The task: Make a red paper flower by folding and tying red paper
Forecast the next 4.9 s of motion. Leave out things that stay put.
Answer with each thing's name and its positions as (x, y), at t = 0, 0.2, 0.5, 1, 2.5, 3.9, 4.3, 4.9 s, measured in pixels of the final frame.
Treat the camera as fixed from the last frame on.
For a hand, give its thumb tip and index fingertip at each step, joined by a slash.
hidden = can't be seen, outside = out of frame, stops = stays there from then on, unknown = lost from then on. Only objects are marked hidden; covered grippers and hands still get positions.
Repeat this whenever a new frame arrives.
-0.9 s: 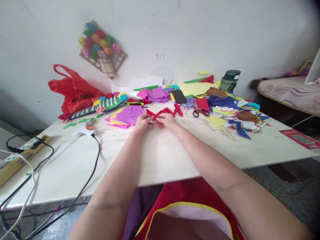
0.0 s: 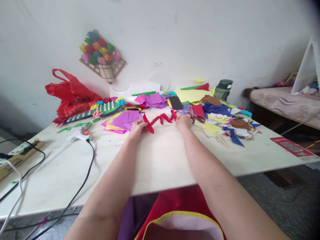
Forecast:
folded red paper petal: (174, 115) (174, 113) (161, 115) hidden hidden hidden hidden hidden
right hand: (177, 118)/(178, 119) (176, 116)/(176, 117) (165, 118)/(165, 117) (158, 122)/(157, 121) (155, 122)/(155, 126) stops

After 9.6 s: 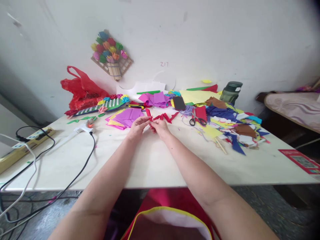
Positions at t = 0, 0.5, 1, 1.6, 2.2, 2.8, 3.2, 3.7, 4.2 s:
folded red paper petal: (174, 117) (174, 117) (174, 117) (174, 117) (174, 117) (166, 114) (159, 115) (158, 117) hidden
left hand: (149, 122)/(149, 118) (149, 122)/(148, 118) (147, 122)/(146, 118) (146, 123)/(147, 120) (148, 123)/(149, 120) (152, 122)/(152, 120) (154, 121)/(153, 119) (159, 124)/(156, 123) (154, 122)/(155, 126)
right hand: (149, 122)/(151, 125) (146, 124)/(147, 126) (175, 112)/(172, 113) (176, 118)/(173, 116) (178, 118)/(176, 116) (167, 116)/(167, 117) (160, 117)/(161, 118) (159, 119)/(159, 121) (156, 118)/(156, 120)

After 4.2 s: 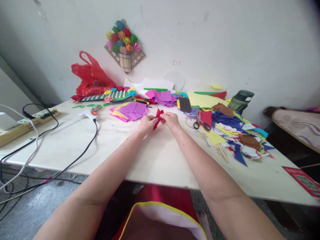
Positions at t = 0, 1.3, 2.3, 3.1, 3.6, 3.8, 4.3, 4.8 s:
folded red paper petal: (170, 117) (170, 117) (164, 117) (161, 116) (158, 118) hidden hidden hidden
right hand: (161, 115)/(160, 118) (172, 120)/(168, 117) (168, 120)/(167, 122) (164, 116)/(163, 116) (160, 117)/(158, 118) stops

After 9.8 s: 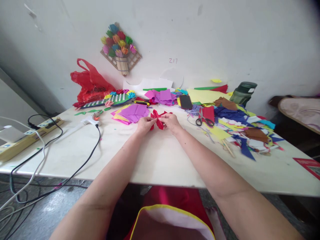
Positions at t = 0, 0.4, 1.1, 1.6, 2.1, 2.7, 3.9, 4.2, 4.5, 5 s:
left hand: (158, 119)/(155, 123) (158, 119)/(154, 121) (159, 121)/(156, 122) (159, 121)/(155, 122) (158, 120)/(154, 121) (156, 119)/(153, 121) (155, 120)/(155, 120) (154, 119)/(155, 119) (154, 119)/(156, 120) (157, 121)/(154, 117)
right hand: (159, 118)/(160, 119) (159, 120)/(159, 119) (160, 121)/(156, 112) (159, 120)/(158, 110) (159, 119)/(159, 120) (158, 121)/(158, 121) (158, 120)/(156, 119) (158, 123)/(155, 120) (159, 119)/(156, 119) (160, 117)/(160, 116)

